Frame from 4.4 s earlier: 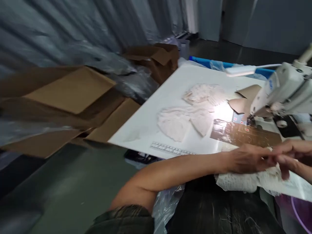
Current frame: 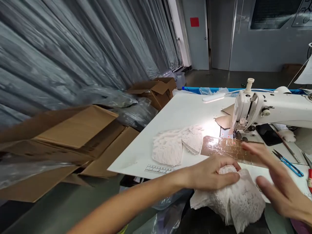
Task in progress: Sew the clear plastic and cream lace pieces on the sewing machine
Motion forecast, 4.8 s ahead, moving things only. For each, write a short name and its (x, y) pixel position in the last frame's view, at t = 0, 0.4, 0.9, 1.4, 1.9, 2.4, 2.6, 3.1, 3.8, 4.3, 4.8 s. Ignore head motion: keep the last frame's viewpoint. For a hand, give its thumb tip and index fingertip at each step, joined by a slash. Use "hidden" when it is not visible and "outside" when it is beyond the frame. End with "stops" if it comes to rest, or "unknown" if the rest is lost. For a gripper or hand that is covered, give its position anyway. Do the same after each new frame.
stack of cream lace pieces: (235, 198) (230, 175) (234, 161) (235, 162) (237, 166) (233, 172) (232, 174) (229, 176) (238, 174) stops
flat stack of cream lace pieces: (176, 144) (176, 144) (175, 142) (181, 130) stops
scissors with red and yellow handles: (309, 174) (309, 174) hidden hidden hidden hidden hidden hidden (305, 168) outside outside
left hand: (240, 175)/(240, 175) (223, 159)/(231, 157) (196, 137)/(196, 127) (212, 132)/(213, 126) (243, 153)/(247, 139) (241, 161)/(247, 156) (243, 161)/(247, 157) (240, 164)/(245, 161) (245, 165)/(245, 160) stops

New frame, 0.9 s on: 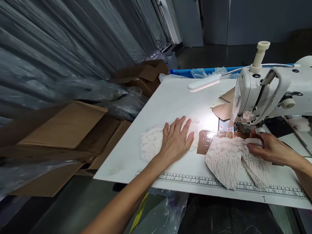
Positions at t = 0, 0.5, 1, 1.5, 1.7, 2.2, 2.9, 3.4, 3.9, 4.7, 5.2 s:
stack of cream lace pieces: (236, 159) (238, 161) (241, 168) (236, 174) (235, 177) (231, 179) (241, 174) (244, 176) (244, 176) (241, 177) (242, 177)
flat stack of cream lace pieces: (167, 140) (170, 127) stops
scissors with red and yellow handles: hidden hidden hidden hidden hidden hidden outside outside outside (280, 189) outside
left hand: (191, 133)/(190, 121) (208, 128)/(210, 119) (248, 155)/(252, 136) (246, 165)/(252, 156) (247, 165)/(252, 157) (245, 167)/(249, 162) (250, 166)/(250, 159) (251, 167)/(250, 160) (251, 168)/(251, 160) (251, 168)/(252, 162) (251, 171)/(252, 160)
right hand: (247, 145)/(246, 141) (250, 146)/(242, 140) (252, 149)/(245, 146) (256, 145)/(250, 139) (250, 157)/(245, 157) (246, 157)/(247, 162) (311, 162)/(310, 157) outside outside (276, 185)/(270, 172) (295, 178)/(301, 179)

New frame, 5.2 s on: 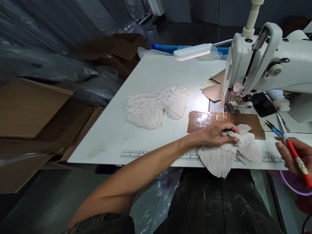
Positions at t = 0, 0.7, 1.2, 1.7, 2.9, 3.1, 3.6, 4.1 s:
stack of cream lace pieces: (229, 150) (215, 140) (207, 137) (218, 145) (228, 145) stops
scissors with red and yellow handles: (292, 151) (306, 144) (306, 144) (306, 144) hidden hidden hidden hidden
left hand: (238, 144)/(239, 136) (225, 124)/(227, 115) (218, 124)/(221, 118) (226, 132)/(229, 125) (228, 139)/(226, 145) (227, 137)/(226, 143) (226, 134)/(224, 141) (225, 133)/(224, 140)
right hand: (273, 146)/(278, 148) (258, 114)/(251, 108) (251, 122)/(245, 126) (235, 136)/(229, 129) (229, 140)/(231, 142) (229, 141)/(231, 141) (229, 138)/(231, 140) (232, 136)/(231, 138)

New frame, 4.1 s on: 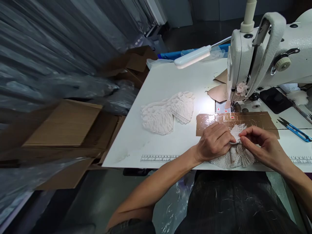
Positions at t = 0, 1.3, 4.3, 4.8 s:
stack of cream lace pieces: (235, 148) (236, 149) (164, 100) (164, 100)
left hand: (233, 135)/(232, 142) (237, 142)/(236, 140) (154, 87)/(157, 92) (149, 82)/(154, 84)
right hand: (240, 138)/(240, 139) (241, 143)/(243, 149) unknown

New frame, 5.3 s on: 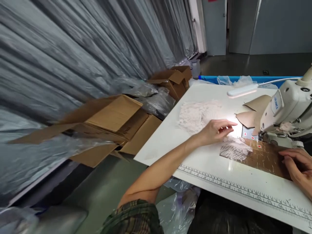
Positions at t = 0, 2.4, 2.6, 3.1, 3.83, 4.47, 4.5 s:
single cream lace piece: (234, 147) (266, 160) (260, 157) (264, 166) (258, 157) (244, 154) (244, 155)
left hand: (234, 132)/(239, 129) (257, 165)/(258, 156) (275, 225)/(280, 192) (281, 232)/(288, 213) (257, 149)/(253, 145) (242, 148)/(239, 132) (242, 148)/(239, 132)

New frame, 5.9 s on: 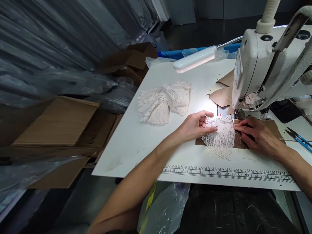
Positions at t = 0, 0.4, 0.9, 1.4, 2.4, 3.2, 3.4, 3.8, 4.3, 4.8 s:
single cream lace piece: (219, 135) (221, 135) (220, 135) (220, 134) (225, 133) (226, 130) (227, 131) (226, 133) (225, 130) (226, 120)
left hand: (218, 129)/(214, 117) (218, 129)/(215, 117) (218, 128)/(214, 116) (217, 128)/(214, 116) (233, 130)/(232, 119) (231, 130)/(232, 119) (232, 129)/(233, 119) (232, 129)/(232, 120) (232, 128)/(232, 122) (235, 123)/(233, 113)
right hand: (241, 133)/(231, 129) (241, 132)/(231, 128) (241, 140)/(230, 137) (241, 139)/(230, 138) (241, 134)/(231, 130) (242, 133)/(229, 129) (242, 133)/(230, 129) (242, 132)/(231, 130) (242, 132)/(232, 126) (242, 129)/(235, 120)

